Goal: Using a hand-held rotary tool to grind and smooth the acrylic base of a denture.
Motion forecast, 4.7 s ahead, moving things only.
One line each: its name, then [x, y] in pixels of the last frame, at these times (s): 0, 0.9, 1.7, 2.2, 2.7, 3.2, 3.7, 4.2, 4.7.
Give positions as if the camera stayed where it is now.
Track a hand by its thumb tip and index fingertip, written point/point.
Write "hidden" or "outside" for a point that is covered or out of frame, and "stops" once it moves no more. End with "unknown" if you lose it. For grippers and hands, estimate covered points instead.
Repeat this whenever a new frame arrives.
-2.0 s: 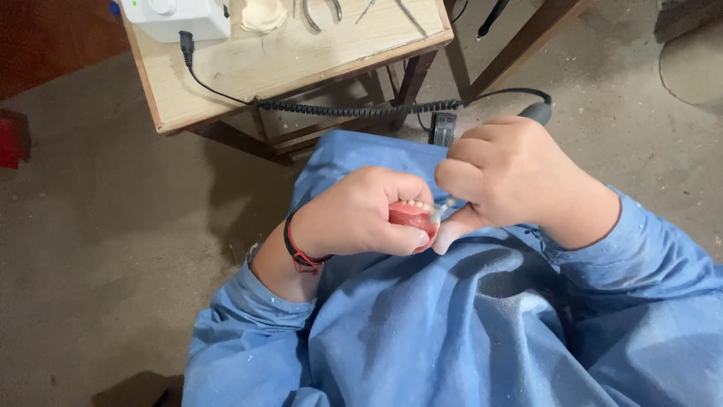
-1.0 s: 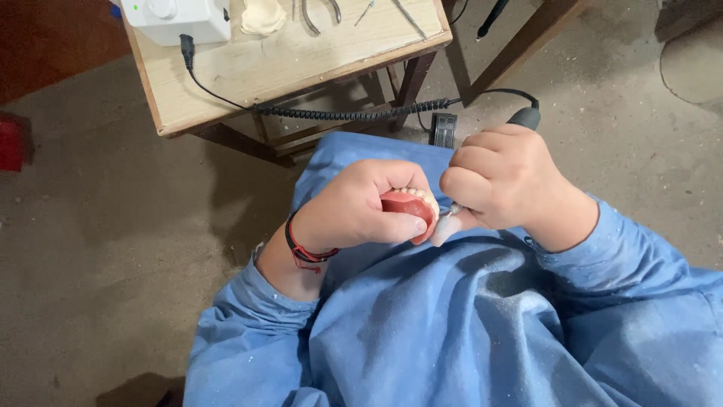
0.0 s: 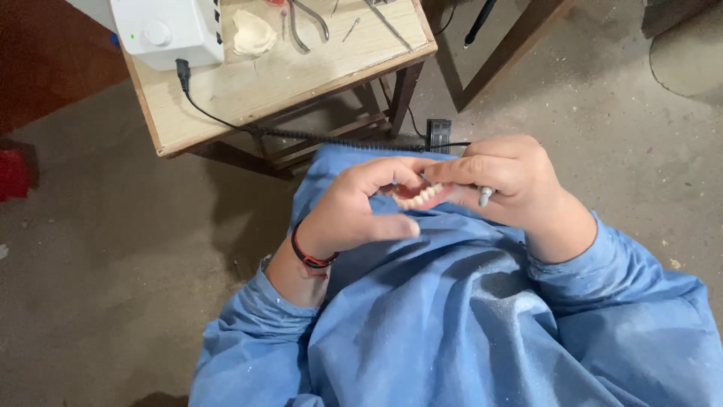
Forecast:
pink denture with white teeth: [420, 196] [409, 192] [408, 190] [403, 180] [405, 178] [409, 179] [416, 186] [425, 192] [426, 198]
corded rotary handpiece: [483, 187] [509, 166] [517, 164] [520, 176] [517, 173] [511, 172] [508, 167] [504, 168] [489, 174]
left hand: [428, 227]/[422, 196] [429, 222]/[423, 166] [427, 217]/[417, 159] [423, 204]/[409, 151] [426, 203]/[411, 150] [427, 210]/[420, 153] [432, 217]/[432, 161] [429, 225]/[436, 165] [430, 227]/[441, 171]
right hand: [425, 190]/[427, 171] [422, 213]/[482, 177] [421, 211]/[497, 179] [421, 192]/[484, 186] [419, 198]/[484, 182] [427, 202]/[481, 182] [428, 208]/[483, 178] [440, 214]/[482, 180] [440, 221]/[474, 186]

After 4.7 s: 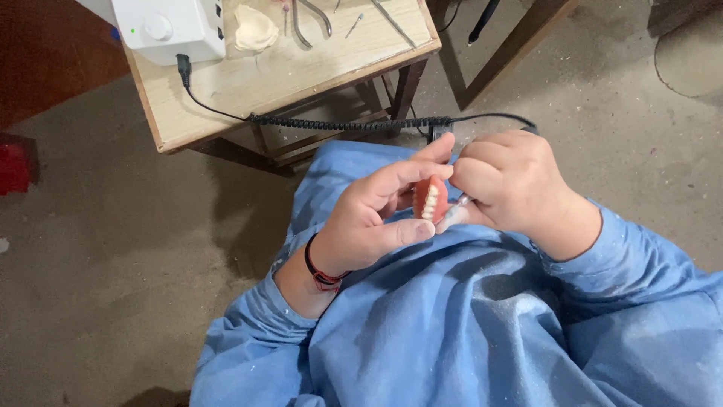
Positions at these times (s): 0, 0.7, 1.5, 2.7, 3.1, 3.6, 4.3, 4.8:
pink denture with white teeth: [429, 199] [439, 201] [436, 193] [423, 187] [421, 183] [420, 178] [423, 177] [432, 181]
corded rotary handpiece: [493, 175] [474, 191] [471, 189] [499, 169] [503, 165] [499, 164] [498, 167] [488, 180]
left hand: [432, 228]/[444, 171] [434, 224]/[447, 191] [435, 219]/[448, 213] [415, 198]/[423, 214] [418, 194]/[422, 210] [418, 200]/[422, 204] [422, 203]/[425, 206] [433, 215]/[435, 207]
right hand: [443, 221]/[477, 186] [456, 210]/[463, 188] [453, 219]/[461, 190] [443, 224]/[483, 186] [443, 219]/[481, 177] [443, 208]/[474, 170] [439, 215]/[482, 174] [451, 216]/[467, 192]

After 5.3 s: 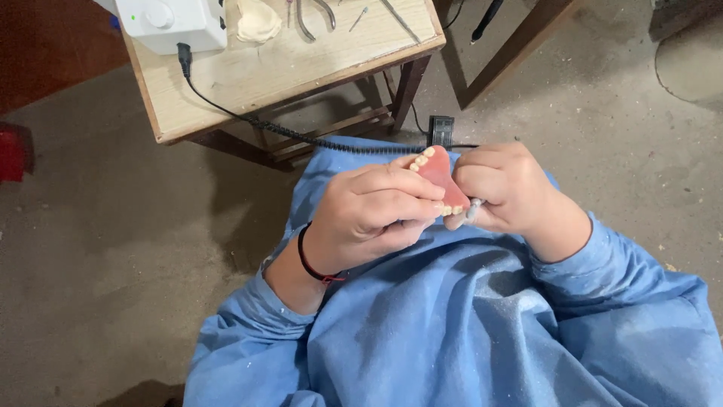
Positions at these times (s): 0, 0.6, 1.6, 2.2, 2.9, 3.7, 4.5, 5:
pink denture with white teeth: [439, 180] [435, 187] [429, 174] [429, 190] [425, 193] [426, 195] [431, 200] [431, 202]
corded rotary handpiece: [479, 192] [482, 175] [509, 159] [501, 168] [502, 167] [505, 163] [495, 169] [487, 180]
left hand: [433, 217]/[436, 217] [431, 219]/[439, 223] [425, 199]/[433, 197] [433, 214]/[413, 197] [439, 229]/[418, 192] [439, 230]/[427, 189] [448, 235]/[439, 189] [448, 242]/[438, 190]
right hand: [459, 221]/[466, 200] [448, 222]/[463, 182] [443, 208]/[475, 173] [449, 204]/[486, 172] [443, 211]/[482, 167] [440, 216]/[483, 171] [445, 224]/[475, 174] [446, 227]/[470, 181]

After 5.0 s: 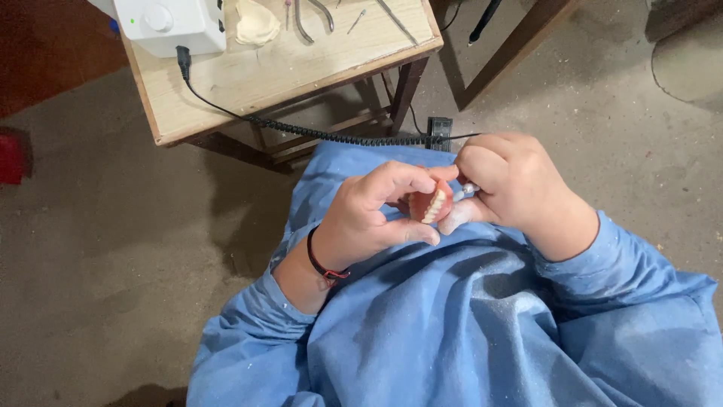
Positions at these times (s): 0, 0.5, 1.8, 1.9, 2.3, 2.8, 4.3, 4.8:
pink denture with white teeth: [430, 201] [433, 200] [416, 189] [414, 189] [413, 186] [411, 185] [423, 183] [421, 183]
corded rotary handpiece: [486, 180] [468, 194] [511, 173] [514, 172] [512, 175] [506, 177] [510, 167] [501, 166]
left hand: [447, 241]/[437, 190] [453, 235]/[447, 190] [439, 216]/[423, 158] [437, 213]/[420, 156] [434, 208]/[419, 154] [432, 209]/[416, 153] [441, 227]/[428, 158] [436, 224]/[424, 158]
right hand: [445, 227]/[469, 181] [455, 235]/[453, 203] [431, 200]/[487, 180] [430, 195]/[488, 178] [430, 190]/[487, 180] [430, 189]/[485, 181] [424, 218]/[491, 179] [424, 222]/[481, 174]

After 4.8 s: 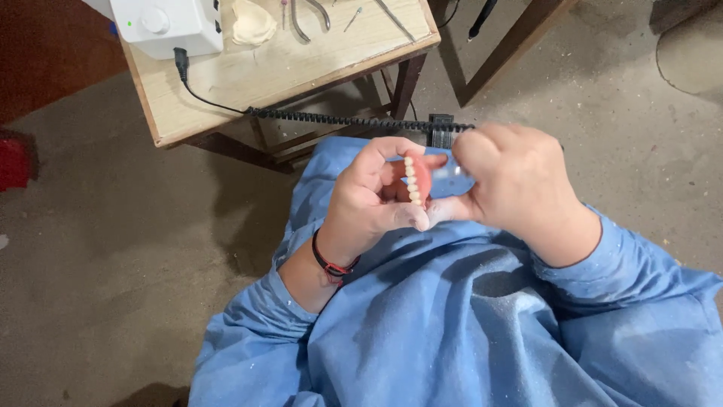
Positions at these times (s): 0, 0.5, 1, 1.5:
pink denture with white teeth: [416, 180] [420, 181] [432, 182] [441, 189]
corded rotary handpiece: [497, 162] [487, 193] [498, 189] [506, 202]
left hand: [432, 221]/[419, 155] [427, 204]/[402, 166] [434, 203]/[423, 171] [431, 196]/[426, 176]
right hand: [421, 219]/[478, 170] [430, 189]/[435, 169] [446, 185]/[444, 162] [450, 195]/[452, 172]

